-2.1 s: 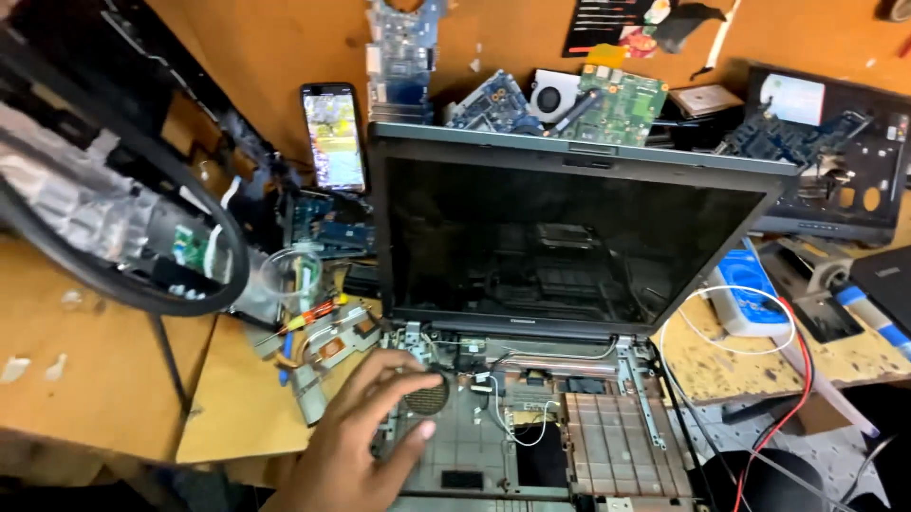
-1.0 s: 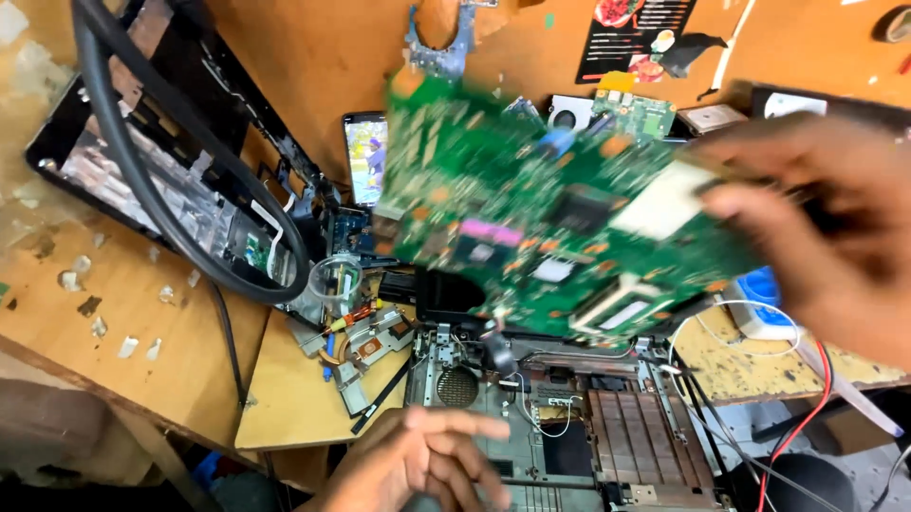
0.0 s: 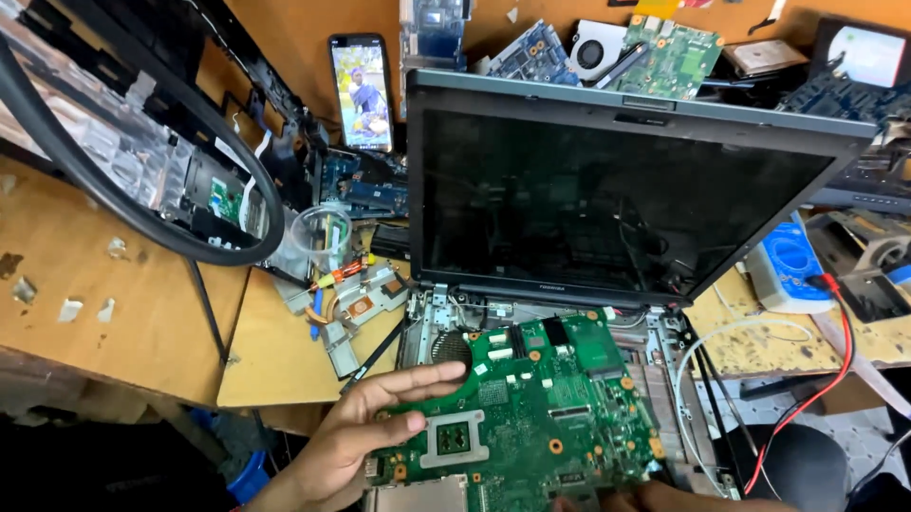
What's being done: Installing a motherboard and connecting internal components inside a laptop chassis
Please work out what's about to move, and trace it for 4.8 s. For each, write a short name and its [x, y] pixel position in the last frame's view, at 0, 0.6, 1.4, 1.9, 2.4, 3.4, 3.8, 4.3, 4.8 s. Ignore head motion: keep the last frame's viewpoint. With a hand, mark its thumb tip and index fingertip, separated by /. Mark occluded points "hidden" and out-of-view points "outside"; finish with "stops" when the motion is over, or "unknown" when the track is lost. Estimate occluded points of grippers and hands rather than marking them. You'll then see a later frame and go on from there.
green laptop motherboard: [520, 420] [534, 451] [560, 455] [523, 448] [519, 449] stops
black cooling fan: hidden [503, 391] [517, 371] [472, 363] stops
left hand: [427, 414]/[459, 365] [457, 444]/[495, 392] [502, 380]/[516, 352] [450, 338]/[471, 347] [466, 350]/[467, 334] [492, 334]/[487, 346] [491, 342]/[485, 348] [490, 343]/[484, 353] [485, 338]/[484, 348]
right hand: outside/[597, 497] [544, 366]/[561, 391] [577, 357]/[596, 382] [539, 357]/[521, 363] [525, 355]/[556, 378] [533, 357]/[544, 382] [528, 361]/[539, 384] [526, 359]/[526, 378] [523, 348]/[510, 363]

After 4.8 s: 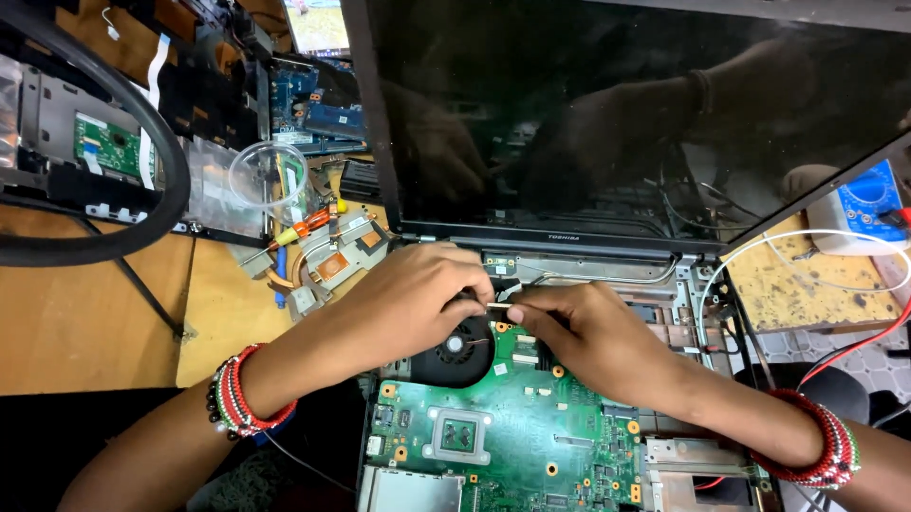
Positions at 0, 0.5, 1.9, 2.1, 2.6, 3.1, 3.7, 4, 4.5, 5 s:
left hand: [478, 302]/[477, 314] [482, 301]/[492, 308] [491, 301]/[502, 291] [494, 308]/[504, 291] [505, 304]/[512, 301] [509, 299]/[510, 299] [499, 305]/[509, 290] [495, 300]/[509, 285] [492, 306]/[502, 279] [490, 307]/[498, 282]
right hand: [524, 310]/[508, 327] [522, 294]/[527, 327] [530, 314]/[518, 334] [532, 314]/[519, 336] [533, 318]/[522, 338] [532, 322]/[517, 335] stops

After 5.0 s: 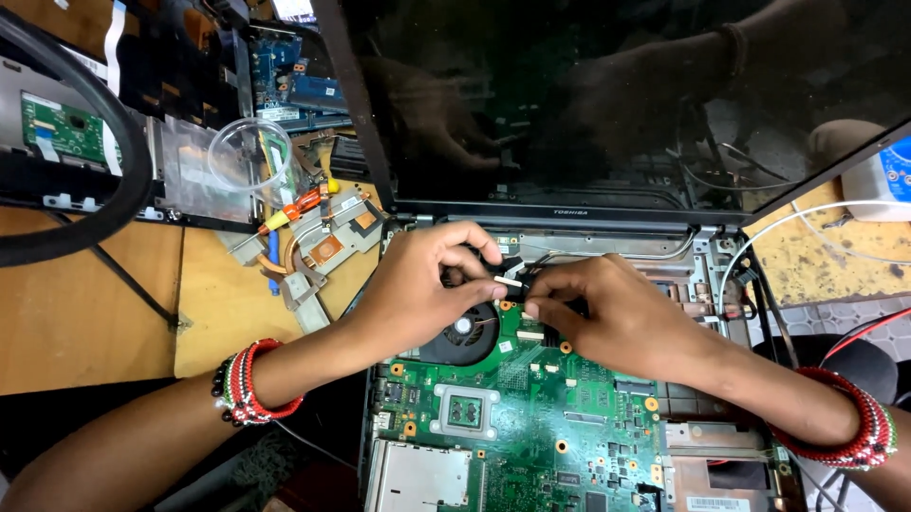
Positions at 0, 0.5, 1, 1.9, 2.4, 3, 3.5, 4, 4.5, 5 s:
green laptop motherboard: [517, 412] [517, 412] [517, 412] [517, 412] [517, 412] [517, 412] [517, 412] [517, 412] [516, 407] [516, 394]
black cooling fan: [463, 331] [463, 331] [463, 331] [492, 334] [471, 333] [465, 311] [506, 336] stops
black display cable with white connector: [510, 282] [510, 286] [514, 292] [515, 296] [513, 293] [511, 294] [524, 299] [519, 296] [519, 292] [512, 279]
left hand: [493, 293]/[501, 266] [491, 301]/[520, 253] [492, 295]/[523, 256] [491, 313]/[520, 269] [458, 369]/[478, 281] [446, 298]/[469, 285] [513, 302]/[511, 303] [513, 298]/[512, 300] [520, 292]/[510, 299] [510, 269]/[517, 271]
right hand: [538, 309]/[520, 316] [537, 309]/[524, 321] [539, 307]/[530, 318] [534, 306]/[523, 314] [531, 309]/[539, 333] [519, 303]/[538, 330] [536, 313]/[534, 314] [626, 319]/[617, 301] [618, 326]/[612, 307] [595, 288]/[603, 307]

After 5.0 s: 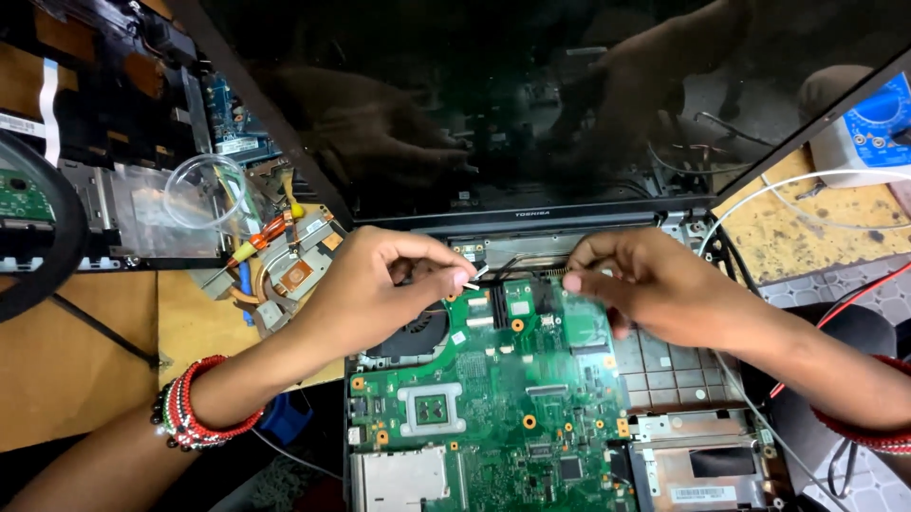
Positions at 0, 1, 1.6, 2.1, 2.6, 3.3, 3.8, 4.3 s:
black display cable with white connector: [473, 283] [484, 297] [484, 304] stops
left hand: [468, 274]/[478, 274] [478, 301]/[494, 305] [475, 299]/[494, 312] [483, 300]/[492, 305] [441, 335]/[482, 313] [464, 313]/[466, 308] [454, 304]/[454, 312] [452, 305]/[451, 318]
right hand: [562, 282]/[573, 301] [579, 271]/[564, 285] [579, 270]/[564, 286] [579, 268]/[566, 287] [565, 270]/[573, 296] stops

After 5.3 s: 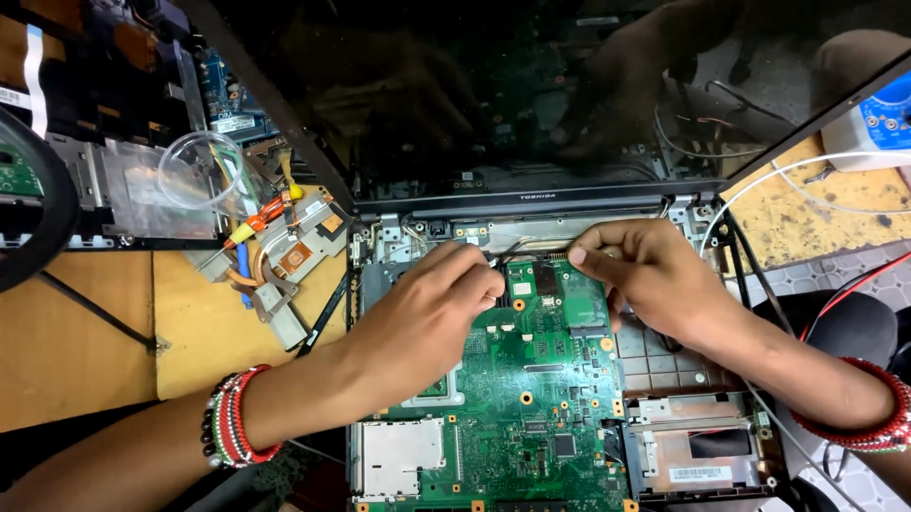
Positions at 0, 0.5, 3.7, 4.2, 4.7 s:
small black power jack with wires: hidden hidden [751, 322] [753, 275] [717, 270]
left hand: [467, 300]/[483, 310] [428, 316]/[420, 265] [660, 411]/[705, 323] [745, 299]/[763, 256] [709, 287]/[714, 267]
right hand: [569, 255]/[575, 282] [570, 262]/[571, 283] outside outside outside

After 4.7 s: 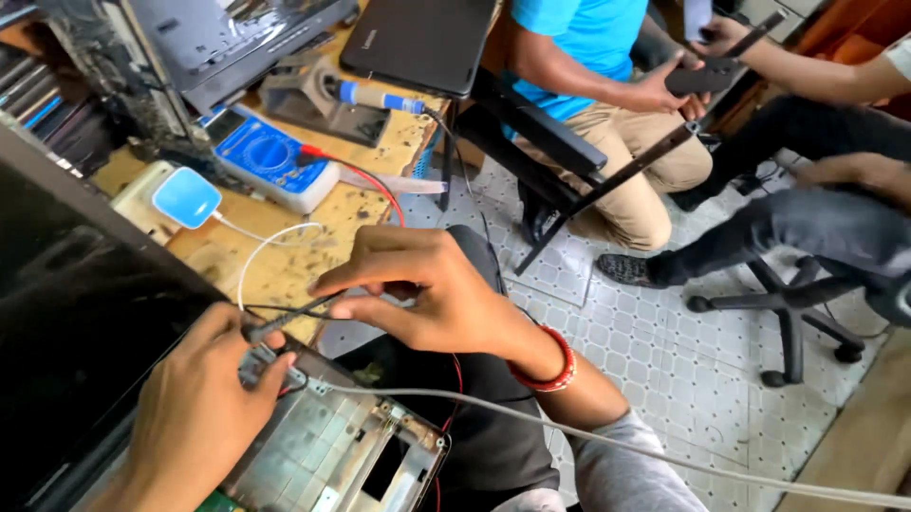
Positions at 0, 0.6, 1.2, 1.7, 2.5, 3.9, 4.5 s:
gray charger cable with black plug: [292, 316] [295, 350] [295, 352] [97, 439] outside outside outside
small black power jack with wires: [263, 356] [258, 394] [254, 392] [248, 385] [261, 367] [262, 359] [275, 375]
left hand: [284, 363]/[272, 348] [270, 392]/[254, 387] [260, 400]/[246, 380] [266, 397]/[248, 379] [268, 376]/[257, 354] [274, 384]/[268, 369] outside
right hand: [333, 314]/[316, 296] [303, 365]/[280, 341] [312, 364]/[290, 350] [277, 368]/[270, 359] [281, 371]/[272, 349] [298, 343]/[292, 327] [312, 331]/[298, 324]

